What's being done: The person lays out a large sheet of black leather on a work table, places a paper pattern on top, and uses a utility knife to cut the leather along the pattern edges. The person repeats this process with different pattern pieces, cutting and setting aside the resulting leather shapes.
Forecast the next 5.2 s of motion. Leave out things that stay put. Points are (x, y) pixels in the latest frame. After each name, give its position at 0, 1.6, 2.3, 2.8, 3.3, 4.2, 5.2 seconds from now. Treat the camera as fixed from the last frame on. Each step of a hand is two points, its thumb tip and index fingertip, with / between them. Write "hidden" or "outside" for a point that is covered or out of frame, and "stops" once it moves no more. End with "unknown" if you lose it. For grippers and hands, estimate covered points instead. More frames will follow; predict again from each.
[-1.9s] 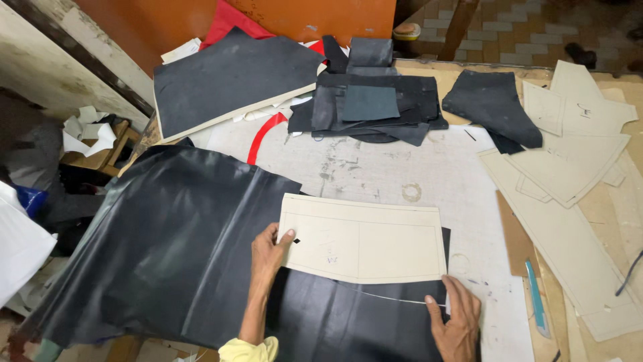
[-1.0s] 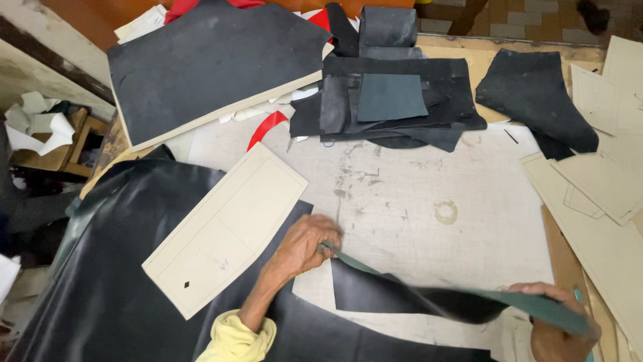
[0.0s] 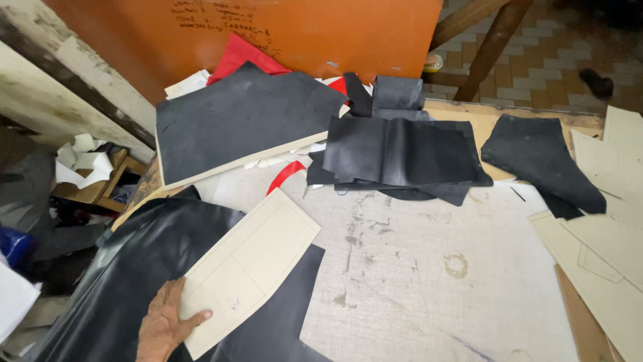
large black leather sheet: (171, 287) (171, 287) (171, 287) (171, 287) (262, 284) (256, 307) (252, 296)

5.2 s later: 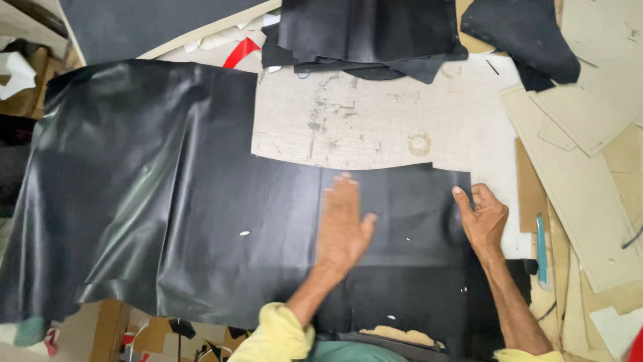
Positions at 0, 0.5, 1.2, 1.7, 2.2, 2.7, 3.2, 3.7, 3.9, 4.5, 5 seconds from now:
T-shaped cream paper pattern: (634, 29) (634, 29) (634, 29) (634, 29) (634, 29) (637, 45) outside outside (553, 299) (351, 342) (337, 239)
left hand: (371, 218)/(348, 184) (312, 219)/(303, 184) (223, 181)/(201, 152) (397, 223)/(382, 191) (440, 250)/(431, 215) (438, 252)/(426, 217) (447, 248)/(434, 211) (461, 343)/(469, 301) outside/(417, 305) (240, 326)/(249, 317) (241, 223)/(238, 210)
right hand: (457, 189)/(465, 200) (462, 188)/(470, 200) (468, 187)/(475, 200) (459, 186)/(464, 189) (638, 123)/outside (619, 118)/outside outside (625, 342)/outside (459, 332)/(484, 301) (418, 349)/(439, 325) (420, 273)/(447, 249)

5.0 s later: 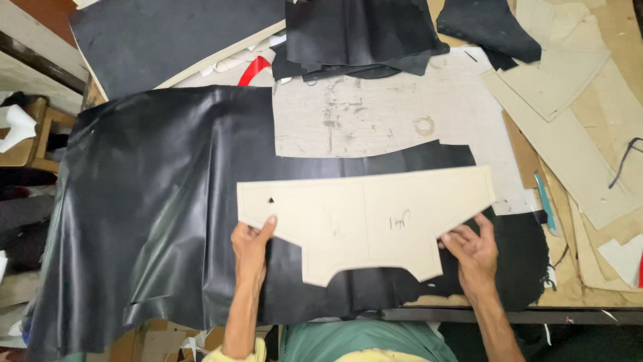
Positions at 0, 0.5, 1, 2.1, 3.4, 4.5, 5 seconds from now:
T-shaped cream paper pattern: (366, 221) (356, 194) (361, 195) (361, 193) (362, 203) stops
teal utility knife: (546, 203) (546, 203) (546, 203) (546, 203) (546, 203) (545, 209) (523, 176)
left hand: (274, 221)/(268, 211) (265, 206)/(243, 192) (284, 212)/(260, 191) (282, 292)/(283, 278) (333, 254)/(316, 234) (332, 259)/(317, 239) (332, 259)/(317, 240)
right hand: (445, 239)/(463, 214) (453, 193)/(463, 164) (450, 192)/(466, 168) (474, 270)/(473, 263) (457, 192)/(456, 167) (543, 211)/(554, 216) (511, 175)/(504, 175)

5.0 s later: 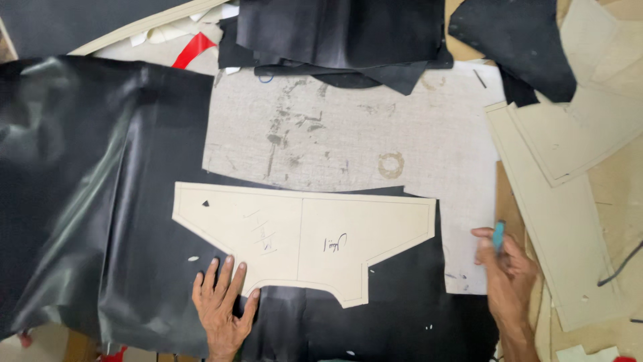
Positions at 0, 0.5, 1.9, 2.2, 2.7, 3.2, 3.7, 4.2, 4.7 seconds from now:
teal utility knife: (499, 246) (457, 208) (448, 200) (461, 192) (233, 180) (226, 178) (283, 186) (376, 200) (471, 209)
left hand: (256, 290)/(243, 267) (256, 293)/(243, 271) (241, 238)/(235, 224) (251, 240)/(238, 217) (263, 247)/(248, 213) (266, 248)/(254, 214) (266, 248)/(255, 215) (260, 248)/(253, 218) (248, 251)/(242, 226)
right hand: (485, 240)/(479, 236) (443, 207)/(443, 198) (433, 201)/(437, 191) (447, 193)/(454, 175) (239, 184)/(212, 173) (221, 184)/(201, 172) (268, 193)/(250, 180) (347, 203)/(336, 191) (440, 212)/(427, 200)

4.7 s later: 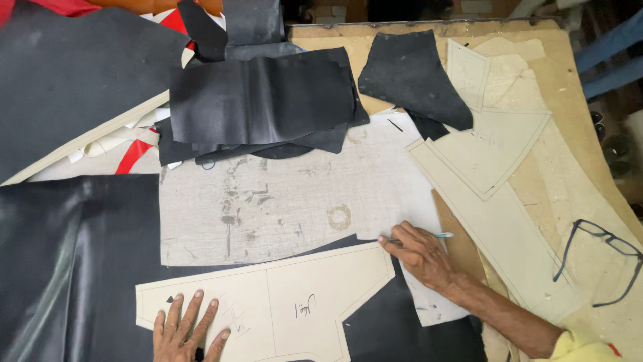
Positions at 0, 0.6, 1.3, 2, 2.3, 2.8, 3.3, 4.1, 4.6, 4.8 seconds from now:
teal utility knife: (420, 236) (418, 277) (402, 289) (418, 257) (377, 226) (359, 291) (166, 314) (176, 359) outside outside
left hand: (224, 333)/(214, 308) (321, 296)/(341, 270) (352, 287)/(379, 261) (357, 274)/(372, 254) (307, 291)/(313, 275) (202, 299)/(209, 290) (201, 280)/(237, 284) (231, 291)/(256, 295) (218, 287)/(235, 289) (206, 297)/(210, 297)
right hand: (396, 245)/(381, 237) (410, 260)/(407, 245) (395, 278)/(393, 260) (410, 256)/(405, 247) (372, 229)/(374, 220) (352, 280)/(354, 267) (160, 308)/(170, 284) (176, 356)/(181, 314) (181, 361)/(186, 328) outside/(254, 342)

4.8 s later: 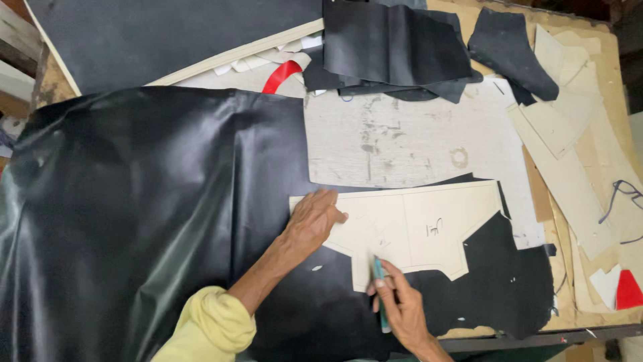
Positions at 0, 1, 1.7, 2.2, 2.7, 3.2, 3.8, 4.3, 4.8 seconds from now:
teal utility knife: (381, 290) (399, 236) (333, 229) (356, 251) (381, 274) (368, 321) (458, 293) (521, 273) (526, 211)
left hand: (339, 216)/(339, 218) (308, 201)/(327, 194) (328, 200)/(348, 195) (336, 204)/(341, 202) (340, 205)/(339, 203) (342, 206)/(342, 205) (356, 258)/(339, 212) (332, 237)/(333, 207) (425, 247)/(427, 227)
right hand: (377, 283)/(376, 259) (400, 244)/(384, 227) (322, 227)/(303, 216) (349, 248)/(325, 233) (366, 267)/(348, 246) (362, 301)/(356, 273) (366, 310)/(359, 281) (517, 264)/(512, 244) (528, 214)/(515, 207)

